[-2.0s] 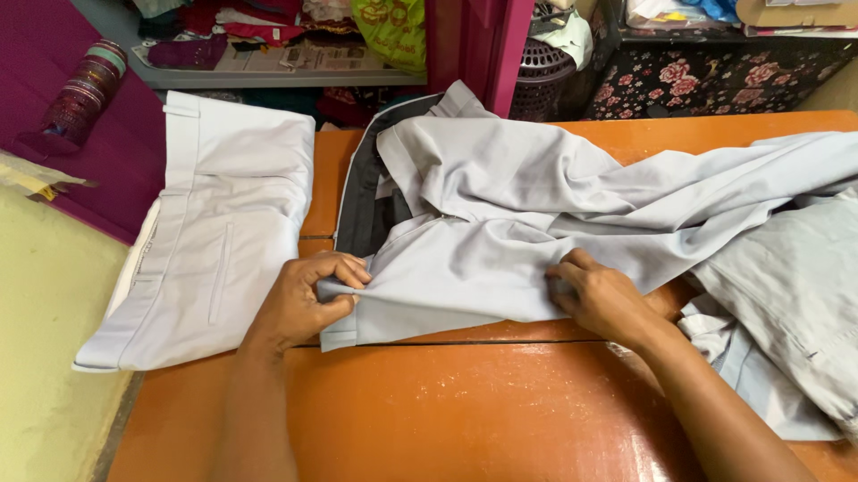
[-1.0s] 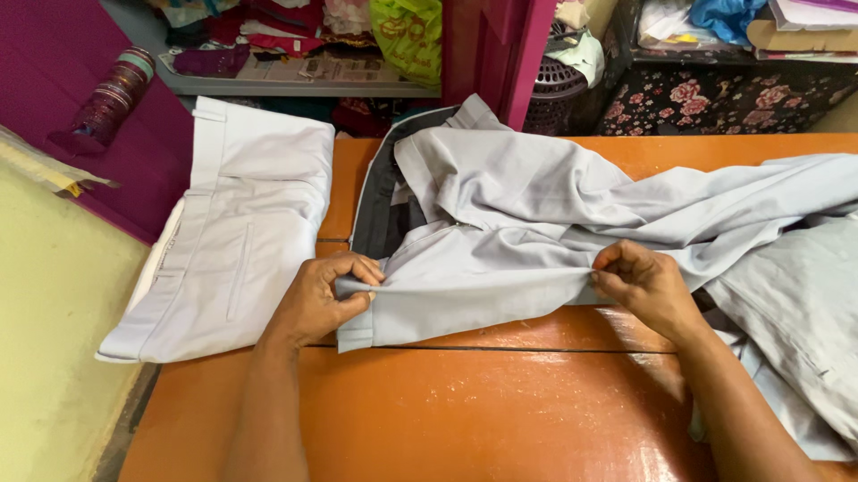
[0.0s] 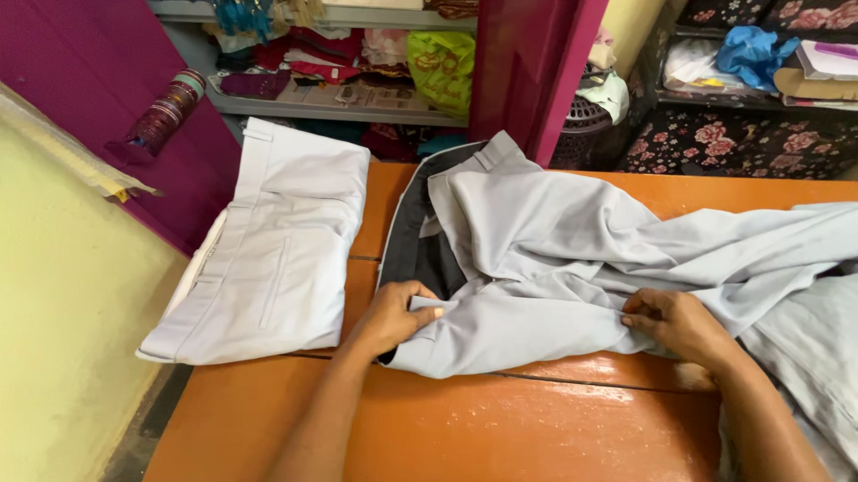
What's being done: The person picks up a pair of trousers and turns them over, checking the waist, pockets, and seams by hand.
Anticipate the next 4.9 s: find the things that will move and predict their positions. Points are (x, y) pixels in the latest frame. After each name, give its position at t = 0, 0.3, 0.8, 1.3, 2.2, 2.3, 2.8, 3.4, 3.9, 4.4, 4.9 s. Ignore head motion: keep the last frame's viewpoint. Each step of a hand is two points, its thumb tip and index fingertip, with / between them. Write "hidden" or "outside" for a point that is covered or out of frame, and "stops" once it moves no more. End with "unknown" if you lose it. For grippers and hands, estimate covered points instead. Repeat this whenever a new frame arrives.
left hand: (441, 312)/(434, 307) (448, 321)/(434, 305) (442, 301)/(428, 294) (443, 205)/(418, 202) (428, 194)/(418, 178) (435, 200)/(423, 172) (432, 206)/(436, 181) (431, 199)/(429, 177) (438, 199)/(434, 174) (440, 196)/(435, 176) (435, 194)/(431, 184)
right hand: (624, 319)/(631, 318) (594, 276)/(593, 261) (483, 258)/(486, 250) (491, 272)/(486, 264) (597, 224)/(602, 209) (590, 238)/(595, 218) (584, 250)/(597, 237) (640, 203)/(643, 203) (666, 196)/(655, 192) (657, 209)/(645, 193) (645, 205)/(643, 195)

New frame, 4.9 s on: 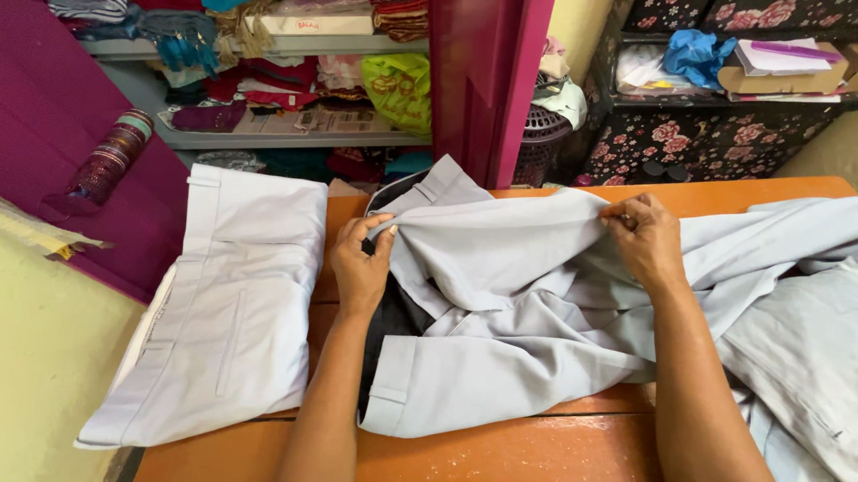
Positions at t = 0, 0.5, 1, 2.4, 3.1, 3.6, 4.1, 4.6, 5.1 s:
light grey trousers with dark waistband lining: (556, 295) (561, 296) (563, 295) (559, 285) (544, 299) (544, 303) (552, 306) (560, 315) (561, 311)
left hand: (393, 229)/(388, 218) (386, 223)/(381, 215) (384, 224)/(377, 216) (395, 222)/(386, 217) (383, 311)/(383, 301) (398, 322)/(400, 308) (400, 353)/(359, 335) (398, 398)/(413, 355) (394, 395)/(397, 333)
right hand: (608, 220)/(605, 211) (609, 233)/(612, 219) (629, 216)/(624, 209) (626, 213)/(621, 205) (584, 305)/(580, 289) (426, 320)/(415, 295) (452, 291)/(451, 280) (453, 298)/(452, 285) (464, 286)/(463, 272)

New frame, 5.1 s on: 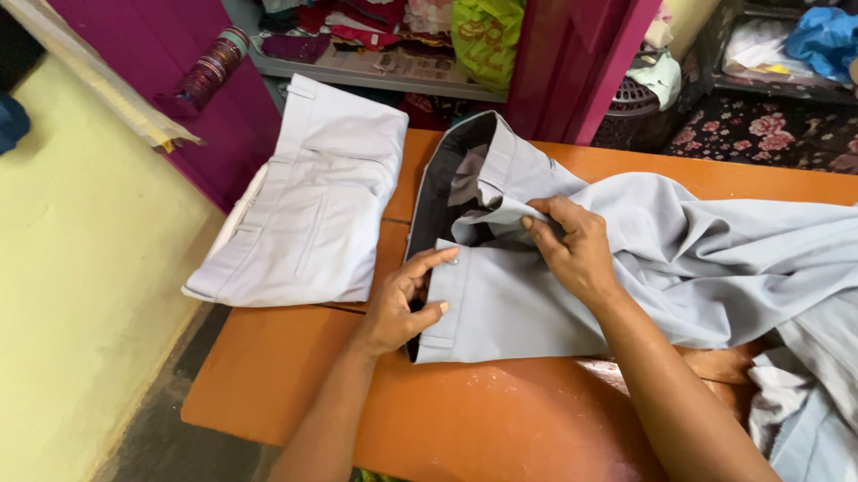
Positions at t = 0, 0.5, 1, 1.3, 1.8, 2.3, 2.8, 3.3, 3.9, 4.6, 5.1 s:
light grey trousers with dark waistband lining: (623, 257) (624, 257) (619, 257) (616, 257) (614, 257) (614, 257) (609, 260) (627, 259) (659, 265) (641, 250) (629, 245)
left hand: (444, 308)/(456, 253) (445, 303)/(452, 287) (448, 301)/(452, 271) (449, 296)/(453, 268) (447, 304)/(456, 284) (439, 287)/(447, 275) (454, 280)/(455, 267) (449, 277)/(442, 263) (432, 256)/(431, 243) (421, 201)/(418, 186) (419, 196)/(415, 182)
right hand: (528, 221)/(529, 209) (533, 218)/(532, 206) (521, 227)/(523, 215) (511, 234)/(512, 223) (509, 237)/(508, 227) (503, 239)/(504, 229) (480, 262)/(477, 250) (476, 274)/(464, 262) (583, 256)/(573, 221) (657, 236)/(659, 226) (632, 236)/(638, 221)

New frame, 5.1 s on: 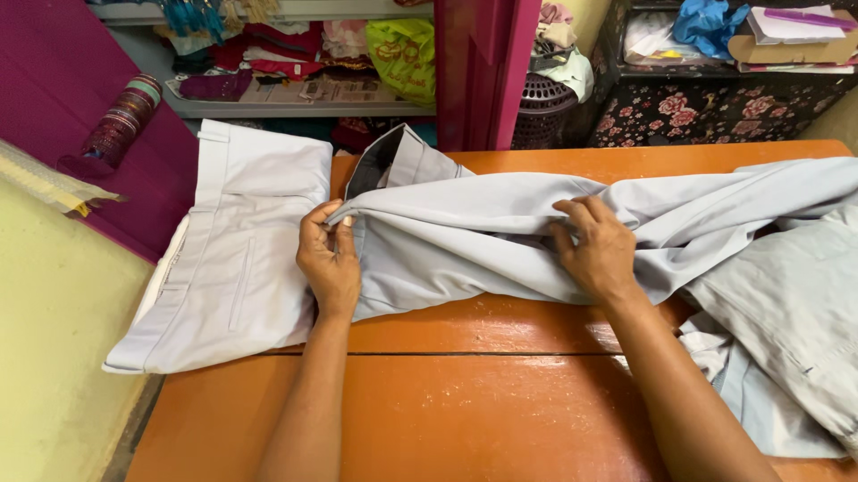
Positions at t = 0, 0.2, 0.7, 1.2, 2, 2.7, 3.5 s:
light grey trousers with dark waistband lining: (550, 234) (542, 235) (554, 240) (553, 240) (537, 205) (571, 115) (593, 109)
left hand: (346, 219)/(339, 206) (346, 220)/(339, 206) (344, 220)/(338, 206) (345, 219)/(337, 204) (362, 157)/(355, 146) (352, 27)/(341, 9) outside
right hand: (554, 225)/(556, 210) (544, 231)/(544, 218) (579, 242)/(571, 241) (551, 276)/(550, 257) (637, 140)/(629, 129) (735, 29)/(726, 30) (753, 23)/(746, 22)

